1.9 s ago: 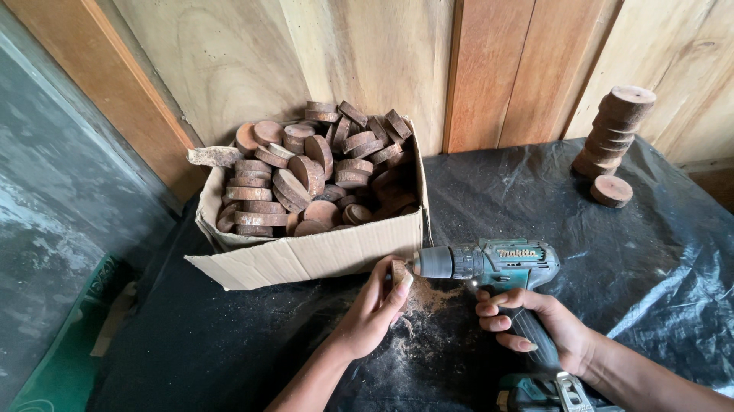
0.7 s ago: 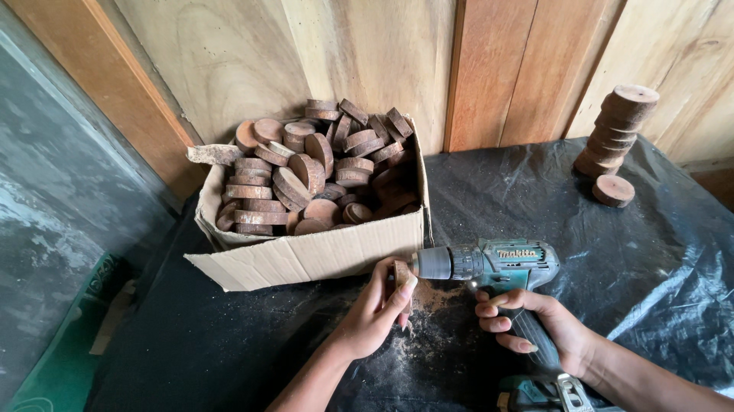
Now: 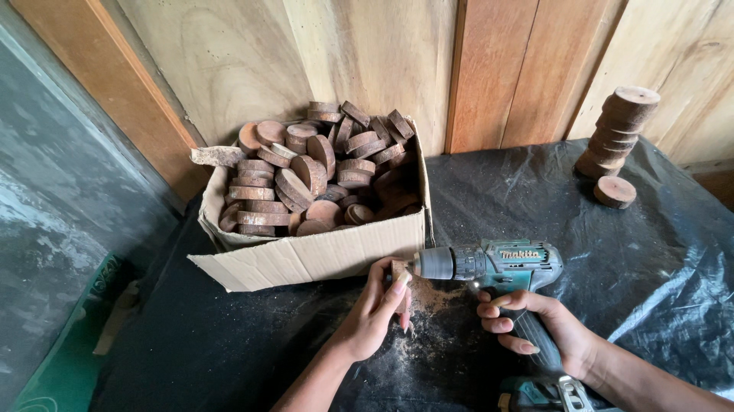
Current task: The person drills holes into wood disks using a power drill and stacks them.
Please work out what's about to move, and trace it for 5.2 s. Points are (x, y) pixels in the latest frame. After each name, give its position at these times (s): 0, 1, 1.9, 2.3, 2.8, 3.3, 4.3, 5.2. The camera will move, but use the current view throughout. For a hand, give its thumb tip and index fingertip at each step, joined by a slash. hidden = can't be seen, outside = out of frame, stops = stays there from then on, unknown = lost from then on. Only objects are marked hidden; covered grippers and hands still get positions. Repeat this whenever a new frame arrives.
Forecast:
brown wooden disk: (399, 276) (396, 277) (403, 277) (399, 276) (406, 278) (405, 277) (387, 273) (375, 290)
left hand: (402, 285)/(411, 274) (401, 283)/(409, 272) (407, 287)/(410, 270) (405, 284)/(410, 271) (411, 292)/(416, 266) (411, 291)/(417, 265) (387, 273)/(400, 264) (366, 265)/(400, 274)

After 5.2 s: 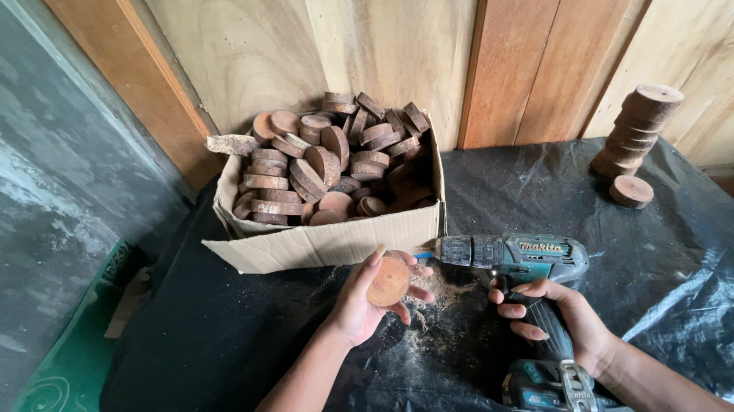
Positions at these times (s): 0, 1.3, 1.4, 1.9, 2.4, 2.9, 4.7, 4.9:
brown wooden disk: (388, 280) (409, 290) (409, 288) (409, 275) (403, 276) (441, 251) (646, 179) (640, 181)
left hand: (380, 255)/(413, 266) (442, 316)/(414, 262) (439, 316)/(415, 261) (432, 301)/(435, 274) (401, 283)/(406, 245) (421, 255)/(407, 203) unknown
right hand: (519, 292)/(500, 300) (508, 284)/(491, 298) (510, 288)/(495, 300) (525, 306)/(557, 329) (457, 306)/(461, 250) (440, 272)/(439, 211) (624, 187)/(660, 166) (616, 196)/(658, 167)

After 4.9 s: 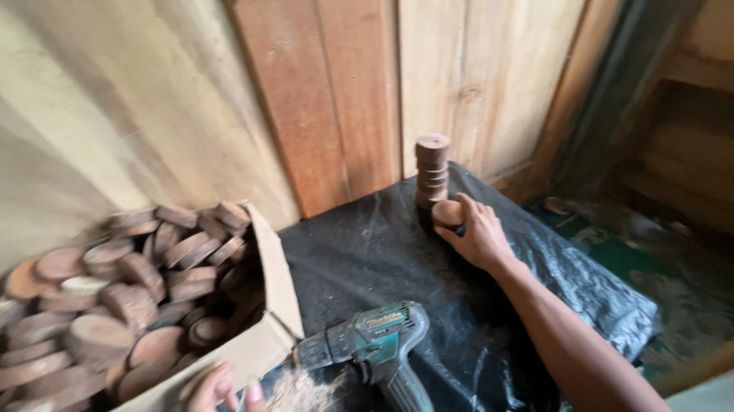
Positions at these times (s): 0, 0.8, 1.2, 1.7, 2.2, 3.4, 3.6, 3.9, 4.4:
brown wooden disk: (187, 248) (187, 248) (187, 248) (192, 246) (185, 314) (268, 408) (273, 405) (277, 402) (276, 411)
left hand: (251, 382)/(225, 366) (221, 395)/(185, 372) (177, 285)/(138, 271) (204, 241)/(175, 245) (211, 327)/(187, 294) (272, 400)/(279, 383) (264, 393)/(280, 379) stops
right hand: (438, 230)/(458, 197) (434, 237)/(455, 195) (435, 240)/(457, 196) (436, 235)/(458, 194) (440, 241)/(456, 194) (406, 379)/outside (395, 375)/(432, 386) (382, 386)/(384, 400) (373, 364)/(382, 400)

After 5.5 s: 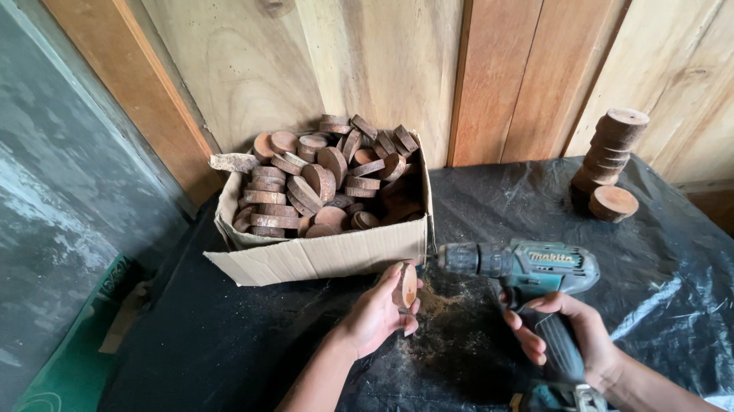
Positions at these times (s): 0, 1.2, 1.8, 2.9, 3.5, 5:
teal Makita cordless drill: (542, 285) (528, 284) stops
left hand: (399, 269)/(423, 266) (404, 275)/(416, 279) (407, 275)/(418, 280) stops
right hand: (538, 306)/(503, 305) (522, 298)/(488, 304) (520, 298)/(494, 304) (519, 301)/(496, 305) stops

